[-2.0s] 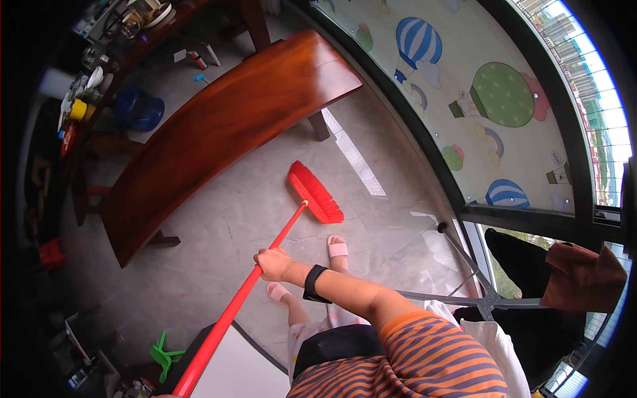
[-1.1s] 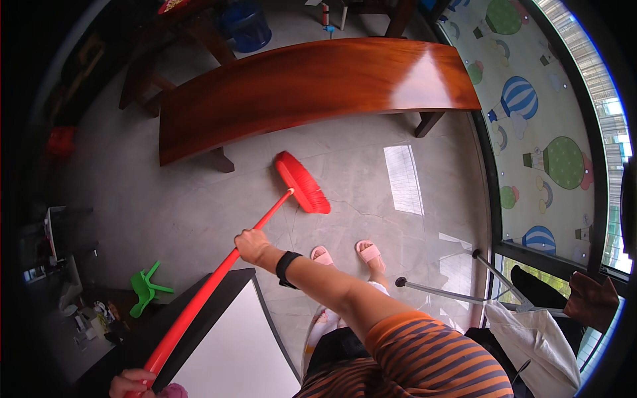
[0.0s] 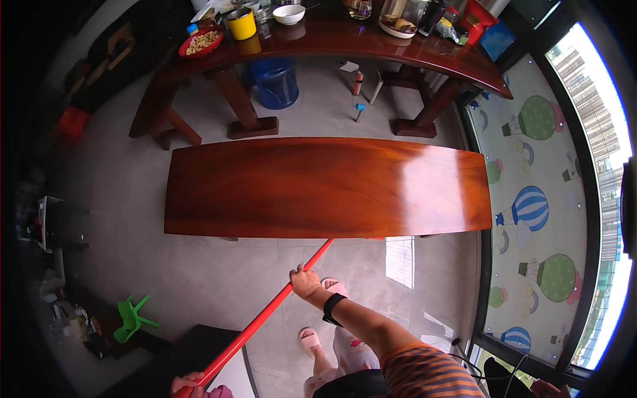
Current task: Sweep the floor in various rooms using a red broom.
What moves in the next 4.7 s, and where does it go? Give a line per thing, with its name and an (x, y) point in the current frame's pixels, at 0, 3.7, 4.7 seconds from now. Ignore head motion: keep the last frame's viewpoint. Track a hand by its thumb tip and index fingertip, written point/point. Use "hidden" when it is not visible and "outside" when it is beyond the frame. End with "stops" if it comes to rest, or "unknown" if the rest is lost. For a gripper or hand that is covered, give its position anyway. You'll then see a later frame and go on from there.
red broom: (293, 285) (282, 12) (366, 30)
pink cloth: (219, 392) hidden outside
left hand: (199, 386)/(197, 384) outside outside
right hand: (295, 278)/(296, 276) (236, 52)/(244, 44) (353, 54)/(361, 59)

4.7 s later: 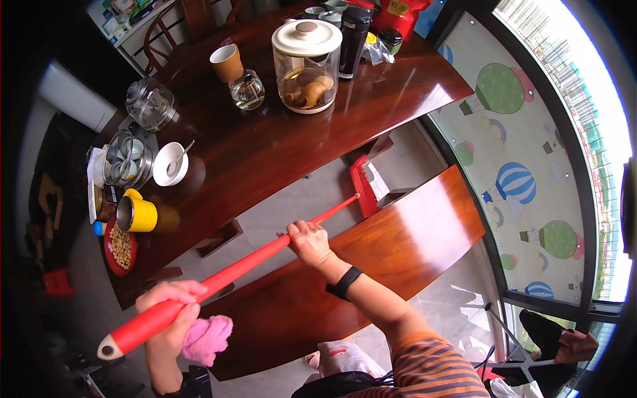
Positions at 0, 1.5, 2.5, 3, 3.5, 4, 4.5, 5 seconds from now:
red broom: (284, 241) (144, 379) outside outside outside outside outside outside
pink cloth: (206, 338) outside outside outside hidden hidden hidden hidden
right hand: (281, 235)/(295, 235) (157, 390)/(154, 386) outside unknown

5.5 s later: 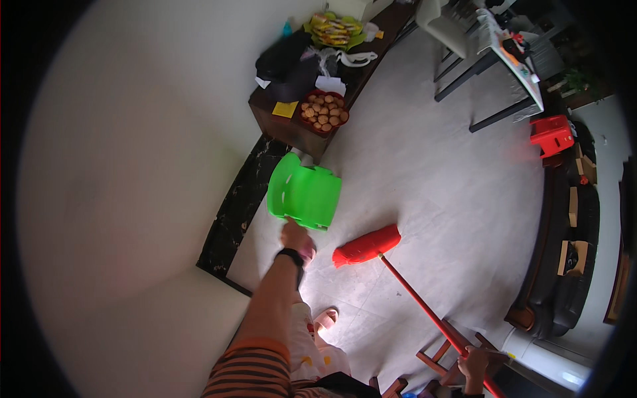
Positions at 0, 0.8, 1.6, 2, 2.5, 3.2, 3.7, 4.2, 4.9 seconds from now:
red broom: (420, 301) (370, 235) (426, 257) (435, 223) (434, 232) (459, 371) (452, 379) (518, 299) (555, 162)
small green plastic chair: (304, 192) (249, 230) (286, 201) (294, 166) stops
pink cloth: (309, 250) (224, 248) (263, 224) (266, 185) (348, 233) (406, 339) (434, 392) hidden hidden
left hand: (306, 227)/(289, 217) (227, 230)/(223, 232) (264, 206)/(260, 207) (266, 168)/(258, 168) (363, 225)/(360, 229) (454, 396)/(456, 391) (447, 376)/(446, 374) (513, 324)/(513, 319) (546, 201)/(545, 199)
right hand: (462, 355)/(467, 354) (418, 270)/(429, 269) (446, 286)/(454, 288) (449, 263)/(454, 265) (453, 308)/(460, 316) unknown

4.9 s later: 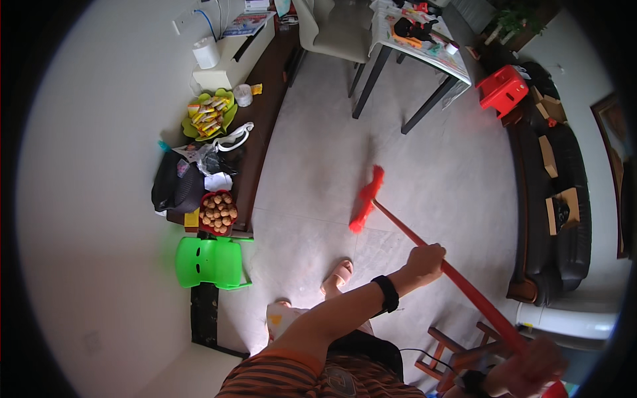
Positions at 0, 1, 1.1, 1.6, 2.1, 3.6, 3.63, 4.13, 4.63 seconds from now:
red broom: (420, 243) (412, 118) (404, 120) (385, 103) (397, 55) (403, 71) (406, 76) (441, 111) (436, 129)
pink cloth: hidden hidden hidden (369, 154) (386, 85) (383, 100) (386, 107) hidden hidden
left hand: (436, 266)/(436, 263) (442, 160)/(441, 158) (434, 153)/(433, 151) (367, 138)/(366, 140) (386, 77)/(387, 78) (391, 96)/(391, 96) (392, 103)/(391, 103) (440, 150)/(440, 147) (441, 165)/(439, 159)
right hand: (555, 373)/(538, 374) (589, 114)/(582, 130) (578, 116)/(574, 129) (442, 58)/(447, 61) (460, 48)/(463, 50) (478, 80)/(479, 83) (482, 82)/(483, 86) (529, 109)/(533, 117) (569, 138)/(558, 144)

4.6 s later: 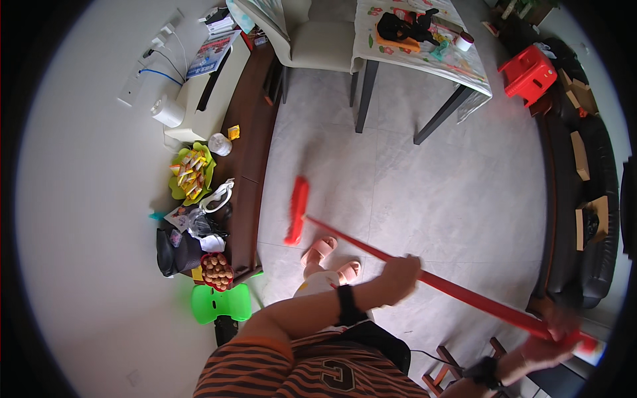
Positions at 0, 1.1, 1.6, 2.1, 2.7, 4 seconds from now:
red broom: (393, 261) (473, 107) (481, 147) (479, 161) (545, 142) (496, 307)
pink cloth: hidden (444, 128) (469, 190) (429, 190) (514, 165) (577, 252)
left hand: (409, 280)/(409, 268) (458, 121)/(457, 120) (482, 184)/(483, 184) (444, 179)/(449, 173) (528, 168)/(528, 166) (583, 261)/(579, 256)
right hand: (577, 338)/(562, 331) (531, 161)/(526, 166) (606, 243)/(595, 254) (558, 178)/(559, 179) unknown

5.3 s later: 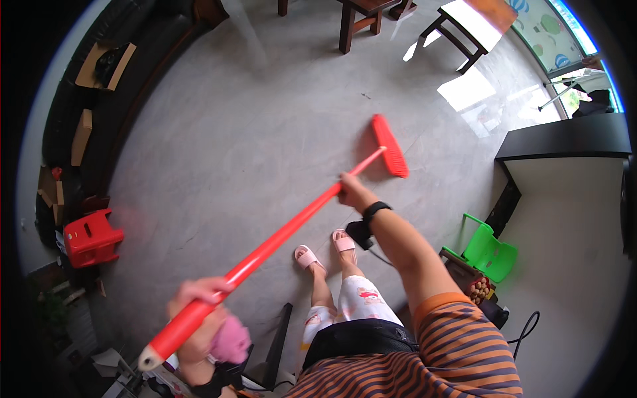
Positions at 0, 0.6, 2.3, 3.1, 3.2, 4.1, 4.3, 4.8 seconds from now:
red broom: (328, 195) (328, 111) (463, 25) (365, 36) (402, 12) outside outside outside
pink cloth: (230, 340) hidden (470, 25) hidden hidden hidden outside outside
right hand: (333, 173)/(334, 181) (274, 132)/(272, 143) (449, 34)/(449, 38) (340, 30)/(338, 39) (362, 47)/(358, 57) (264, 42)/(263, 51) (361, 1)/(362, 6) (382, 2)/(384, 6)

